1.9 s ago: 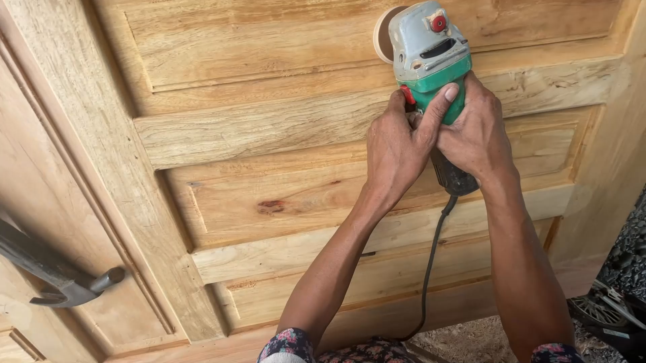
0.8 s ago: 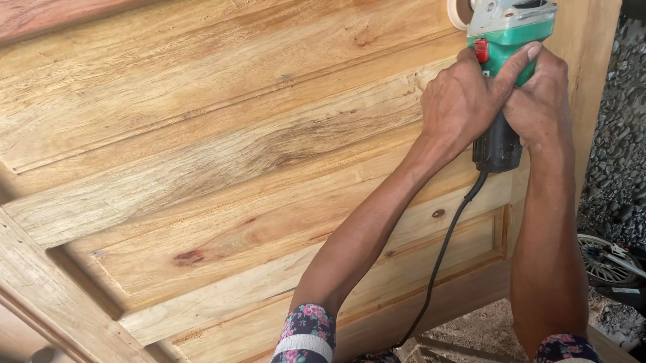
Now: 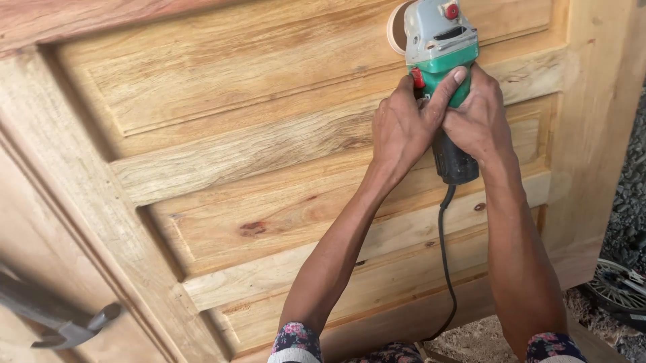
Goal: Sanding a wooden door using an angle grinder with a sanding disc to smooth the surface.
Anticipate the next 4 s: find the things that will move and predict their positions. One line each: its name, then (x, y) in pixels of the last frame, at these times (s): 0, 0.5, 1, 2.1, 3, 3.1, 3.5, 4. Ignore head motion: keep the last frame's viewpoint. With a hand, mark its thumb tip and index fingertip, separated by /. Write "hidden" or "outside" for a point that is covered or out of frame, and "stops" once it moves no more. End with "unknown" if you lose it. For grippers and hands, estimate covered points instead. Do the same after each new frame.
green and grey corded angle grinder: (443, 75) (289, 112) (151, 137) (377, 70) (551, 43) (562, 38) (546, 58) (333, 303)
left hand: (458, 75)/(431, 103) (255, 124)/(281, 146) (94, 156)/(163, 162) (379, 74)/(370, 107) (591, 28)/(533, 69) (606, 25)/(548, 67) (579, 54)/(528, 87) (305, 334)/(318, 287)
right hand: (429, 96)/(446, 84) (295, 126)/(310, 111) (167, 147)/(180, 125) (381, 83)/(389, 75) (533, 52)/(541, 56) (550, 45)/(561, 58) (520, 71)/(530, 71) (334, 334)/(335, 291)

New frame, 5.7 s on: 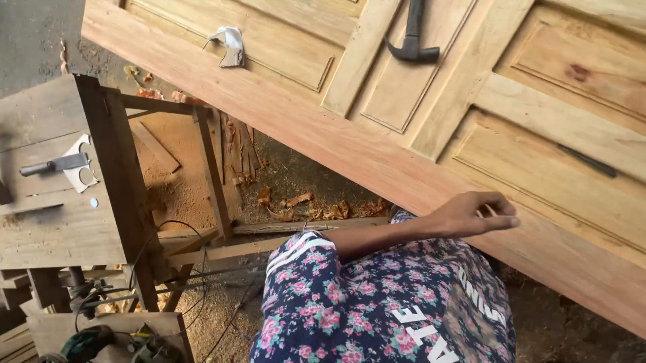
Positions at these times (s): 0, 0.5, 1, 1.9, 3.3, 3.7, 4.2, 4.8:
green and grey corded angle grinder: hidden hidden outside (575, 201) (562, 148) (611, 168) (596, 124) outside
left hand: (518, 223)/(513, 213) (496, 214)/(494, 205) (575, 288)/(585, 267) (580, 240)/(565, 217) (490, 178)/(480, 176) (437, 187)/(437, 173) (436, 187)/(439, 174) (465, 192)/(464, 186)

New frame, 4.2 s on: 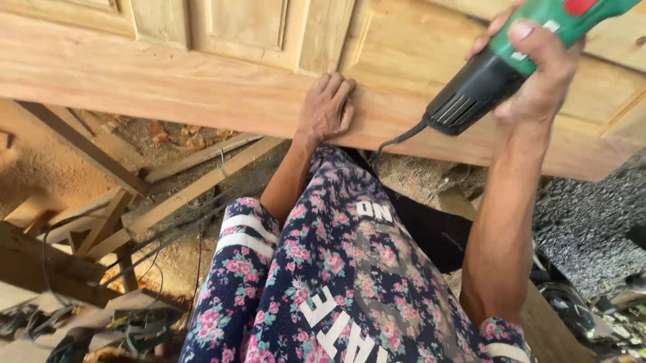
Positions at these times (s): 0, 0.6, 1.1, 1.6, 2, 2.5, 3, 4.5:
green and grey corded angle grinder: (543, 28) (613, 15) (552, 9) outside outside outside outside (392, 18)
left hand: (352, 104)/(351, 85) (386, 114)/(382, 102) (378, 163)/(376, 157) (308, 230)/(313, 219) (416, 271)/(419, 253) (381, 193)/(381, 176) (309, 230)/(297, 208) (339, 147)/(323, 143)
right hand: (514, 32)/(515, 19) (595, 16)/(574, 0) (542, 29)/(511, 19) unknown

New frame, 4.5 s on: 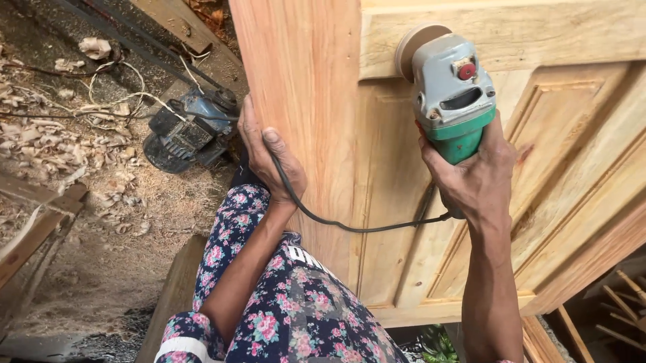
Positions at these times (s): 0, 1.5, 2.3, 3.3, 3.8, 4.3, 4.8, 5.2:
green and grey corded angle grinder: (454, 131) (443, 132) (453, 135) (428, 124) (418, 117) (479, 115) (580, 113) (645, 120)
left hand: (265, 135)/(246, 102) (266, 132)/(244, 98) (270, 132)/(247, 99) (271, 131)/(246, 97) (272, 130)/(247, 101) (278, 139)/(252, 104) (383, 179)/(359, 122) (400, 177)/(376, 127)
right hand: (423, 139)/(464, 110) (412, 145)/(449, 126) (421, 146)/(459, 129) (395, 135)/(435, 115) (388, 128)/(429, 94) (454, 131)/(492, 101) (547, 121)/(588, 118) (610, 121)/(644, 120)

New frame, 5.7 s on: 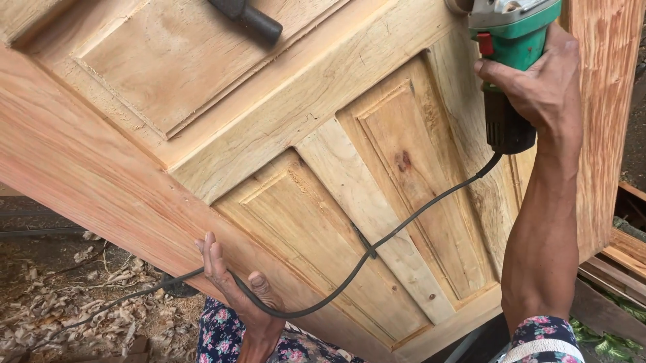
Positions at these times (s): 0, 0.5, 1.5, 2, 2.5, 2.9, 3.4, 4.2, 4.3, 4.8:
green and grey corded angle grinder: (513, 45) (456, 88) (305, 185) (403, 123) (478, 64) (497, 59) (391, 139) (266, 225) (271, 222) (351, 182)
left hand: (252, 276)/(214, 246) (216, 259)/(182, 231) (223, 264)/(184, 229) (226, 255)/(183, 227) (224, 254)/(184, 230) (223, 254)/(181, 230) (218, 260)/(181, 233) (210, 273)/(163, 247) (212, 273)/(162, 244) (212, 270)/(165, 242)
right hand: (476, 61)/(502, 32) (428, 104)/(463, 95) (299, 212)/(315, 176) (381, 149)/(403, 119) (447, 85)/(470, 58) (463, 75)/(483, 52) (367, 155)/(394, 137) (268, 245)/(274, 208) (269, 242)/(277, 208) (333, 203)/(349, 176)

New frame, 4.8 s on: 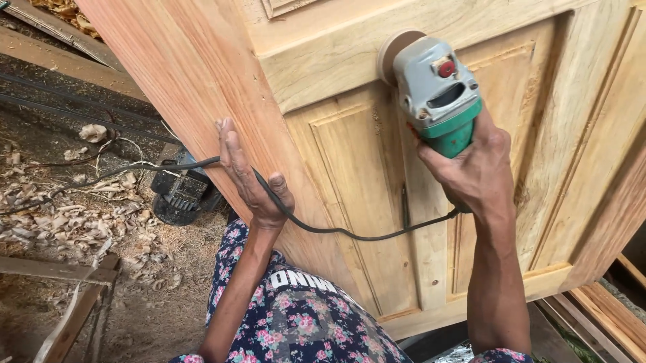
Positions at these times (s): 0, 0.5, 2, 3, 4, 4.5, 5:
green and grey corded angle grinder: (447, 127) (504, 105) (540, 83) outside outside (606, 62) outside
left hand: (276, 178)/(230, 132) (273, 172)/(232, 133) (301, 158)/(250, 121) (296, 145)/(271, 131) (298, 149)/(280, 152) stops
right hand: (416, 146)/(448, 120) (469, 113)/(506, 106) (506, 105)/(543, 74) outside (616, 68)/(645, 57) (579, 78)/(607, 36) outside

